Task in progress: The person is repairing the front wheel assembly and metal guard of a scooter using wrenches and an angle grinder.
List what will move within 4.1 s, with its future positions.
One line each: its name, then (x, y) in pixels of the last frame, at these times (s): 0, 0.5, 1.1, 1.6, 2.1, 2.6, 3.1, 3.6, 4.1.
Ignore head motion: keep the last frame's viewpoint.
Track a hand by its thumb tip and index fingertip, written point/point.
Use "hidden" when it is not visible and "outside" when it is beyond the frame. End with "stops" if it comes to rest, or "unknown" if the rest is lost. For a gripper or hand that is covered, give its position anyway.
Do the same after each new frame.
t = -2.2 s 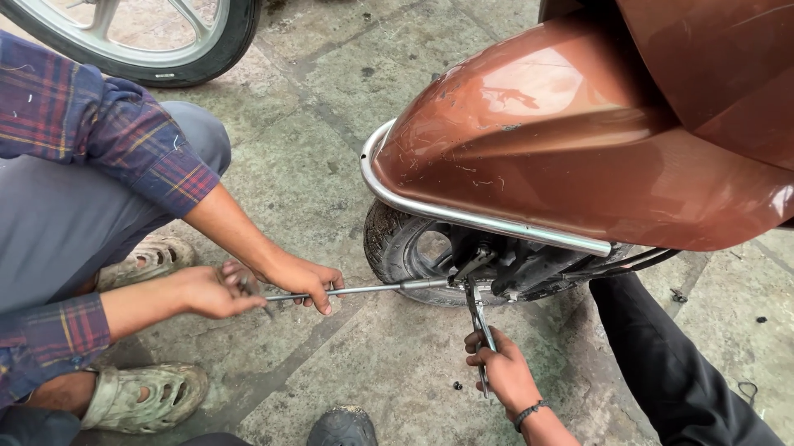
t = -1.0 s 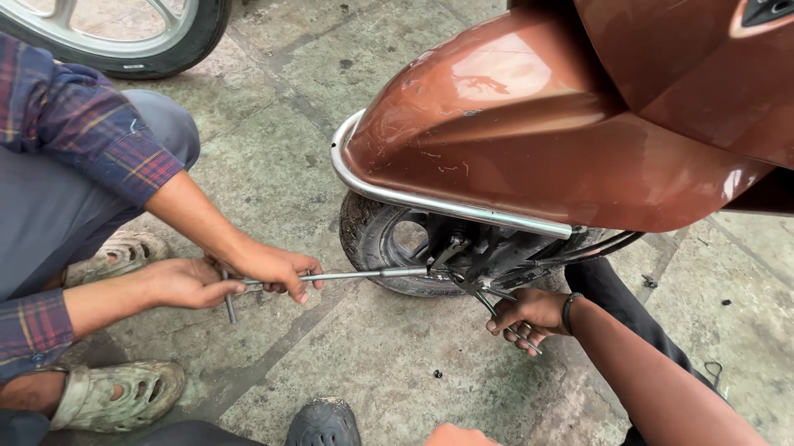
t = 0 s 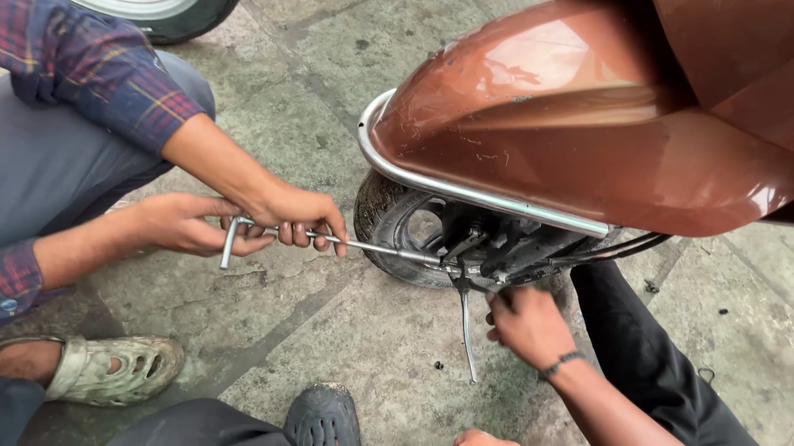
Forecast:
metal pliers: (469, 301) (452, 285) (458, 303) (470, 296) (475, 299) (477, 292) (476, 288) (477, 292) (488, 294)
beige cloth rag: hidden hidden (486, 379) (506, 363) (509, 373) (497, 368) (510, 371) (522, 382) hidden
left hand: (232, 207)/(265, 241) (260, 229)/(275, 251) (482, 356)/(466, 352) (502, 325)/(501, 339) (503, 343)/(490, 340) (495, 352)/(481, 339) (504, 329)/(484, 332) (510, 331)/(499, 346) (260, 225)/(266, 222)
right hand: (489, 294)/(494, 312) (478, 293)/(487, 279) (488, 276)/(480, 262) (480, 255)/(464, 229) (494, 291)/(490, 275) (484, 308)/(490, 317) (476, 316)/(483, 327) (474, 322)/(490, 340) (489, 337)/(511, 346)

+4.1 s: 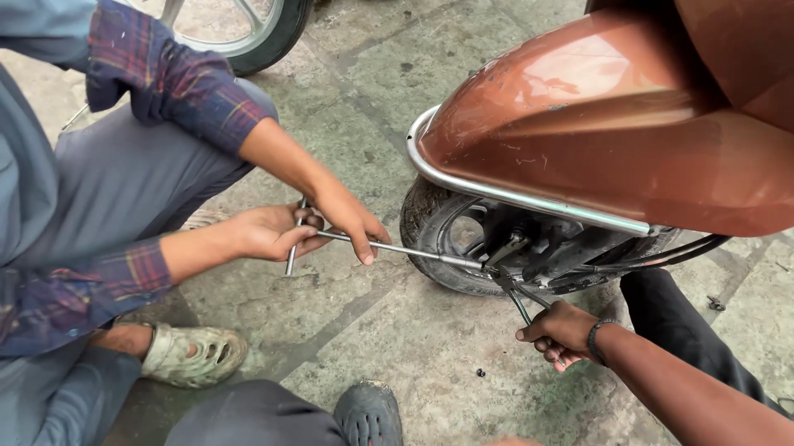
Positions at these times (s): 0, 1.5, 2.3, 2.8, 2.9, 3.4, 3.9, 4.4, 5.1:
metal pliers: (517, 294) (512, 309) (508, 303) (503, 298) (501, 300) (507, 299) stops
beige cloth rag: hidden (563, 394) (553, 400) (554, 396) (554, 399) (554, 401) (554, 398) (546, 400) (545, 398)
left hand: (310, 222)/(315, 220) (583, 340)/(509, 336) (554, 320)/(508, 325) (543, 309)/(497, 329) (571, 321)/(503, 328) (504, 311)/(506, 327) (545, 311)/(508, 323) (542, 321)/(491, 319) (568, 334)/(495, 316)
right hand: (517, 336)/(540, 344) (543, 375)/(517, 341) (509, 348)/(498, 323) (503, 339)/(497, 325) (493, 318)/(503, 333) (510, 347)/(499, 324) (512, 355)/(500, 320) (514, 369)/(498, 319) (513, 367)/(499, 313)

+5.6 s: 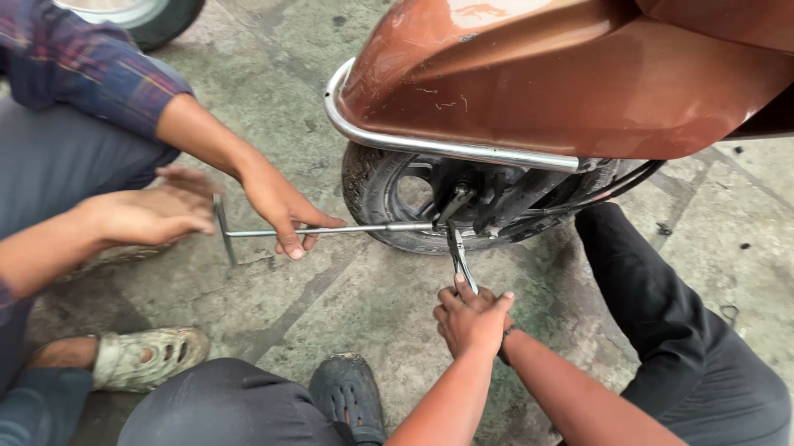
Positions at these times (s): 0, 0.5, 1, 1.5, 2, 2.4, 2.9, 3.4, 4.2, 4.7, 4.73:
metal pliers: (459, 261) (456, 327) (443, 294) stops
left hand: (509, 294)/(453, 291) (562, 350)/(529, 367) (188, 252)/(180, 217) (221, 247)/(230, 241) (241, 242)/(253, 248) (261, 250)/(281, 264) (290, 244)/(302, 253) (250, 225)/(258, 231) (256, 267)/(268, 256) (252, 256)/(263, 244) (249, 253)/(259, 240)
right hand: (449, 319)/(444, 300) (541, 150)/(519, 162) (400, 367)/(409, 319) (360, 325)/(405, 248) (324, 349)/(354, 258) (339, 339)/(340, 285) (351, 395)/(342, 359) (422, 298)/(440, 319) (470, 346)/(481, 334) (417, 367)/(427, 359) (406, 379)/(410, 361)

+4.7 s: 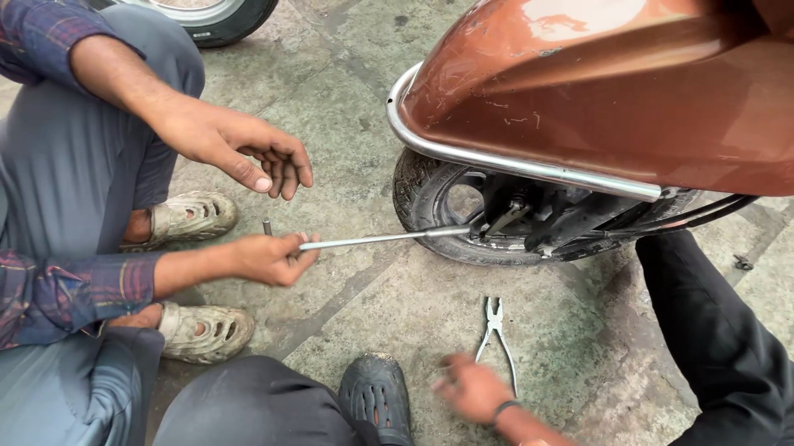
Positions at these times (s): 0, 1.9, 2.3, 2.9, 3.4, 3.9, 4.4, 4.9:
beige cloth rag: hidden hidden (479, 357) (489, 385) hidden hidden hidden hidden
right hand: (437, 386)/(442, 368) (439, 353)/(406, 343) unknown

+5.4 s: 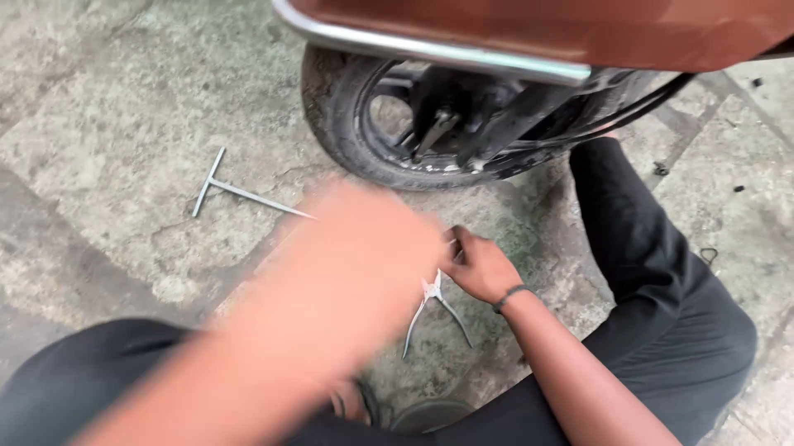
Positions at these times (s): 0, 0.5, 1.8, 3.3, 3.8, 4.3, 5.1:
beige cloth rag: hidden (285, 79) (257, 59) (275, 91) (279, 97) stops
left hand: (405, 264)/(395, 263) (311, 47)/outside (343, 98)/(278, 18) (337, 86)/(238, 4) (336, 83)/(233, 3) (335, 88)/(234, 7) (335, 93)/(232, 10)
right hand: (439, 260)/(449, 240) (450, 180)/(500, 149) (404, 342)/(407, 324) (402, 347)/(407, 338) (602, 155)/(590, 138) (585, 157)/(572, 156) (573, 163)/(574, 174)

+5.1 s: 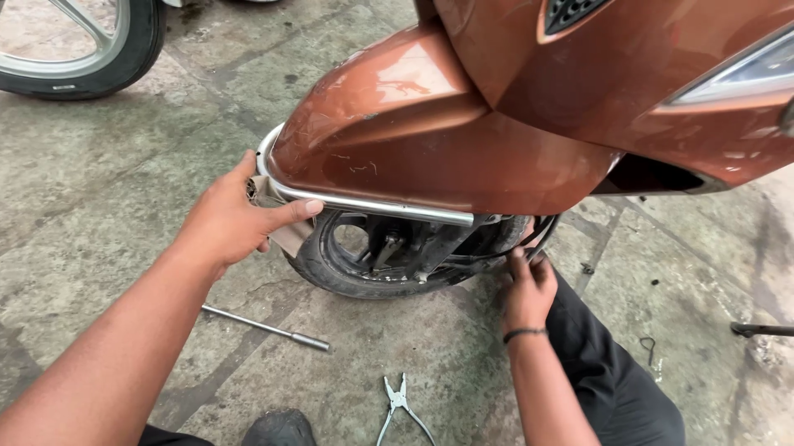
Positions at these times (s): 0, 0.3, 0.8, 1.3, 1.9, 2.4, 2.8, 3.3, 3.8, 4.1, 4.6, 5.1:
right hand: (520, 255)/(522, 264) (515, 262)/(517, 268) (422, 381)/(418, 373) (373, 408)/(384, 391) (375, 401)/(384, 391) (378, 402)/(385, 389) (376, 401)/(385, 389) (376, 401)/(384, 389) (377, 404)/(387, 392) (383, 412)/(383, 404) (374, 382)/(389, 410) (374, 396)/(388, 405)

